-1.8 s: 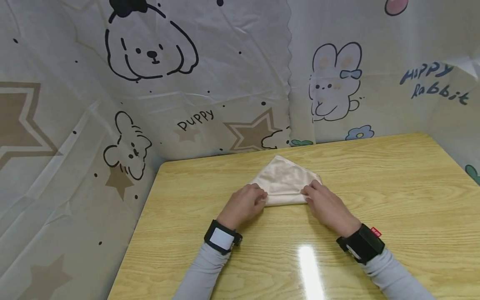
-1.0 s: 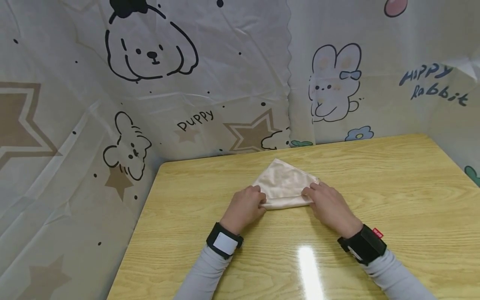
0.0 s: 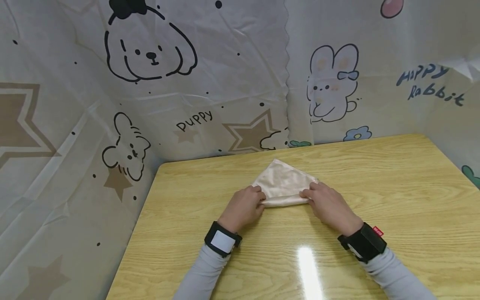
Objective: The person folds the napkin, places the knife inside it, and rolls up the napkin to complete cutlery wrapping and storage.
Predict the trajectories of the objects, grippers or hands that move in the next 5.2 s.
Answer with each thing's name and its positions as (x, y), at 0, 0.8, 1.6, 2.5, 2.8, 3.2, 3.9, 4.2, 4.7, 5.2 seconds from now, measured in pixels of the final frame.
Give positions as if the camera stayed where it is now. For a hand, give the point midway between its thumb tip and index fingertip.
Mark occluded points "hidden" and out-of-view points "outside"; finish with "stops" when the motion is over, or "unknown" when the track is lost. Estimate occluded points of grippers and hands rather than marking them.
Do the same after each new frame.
cream cloth napkin: (283, 187) (283, 187) (283, 189) (284, 192) (284, 193) (284, 193) (283, 195) stops

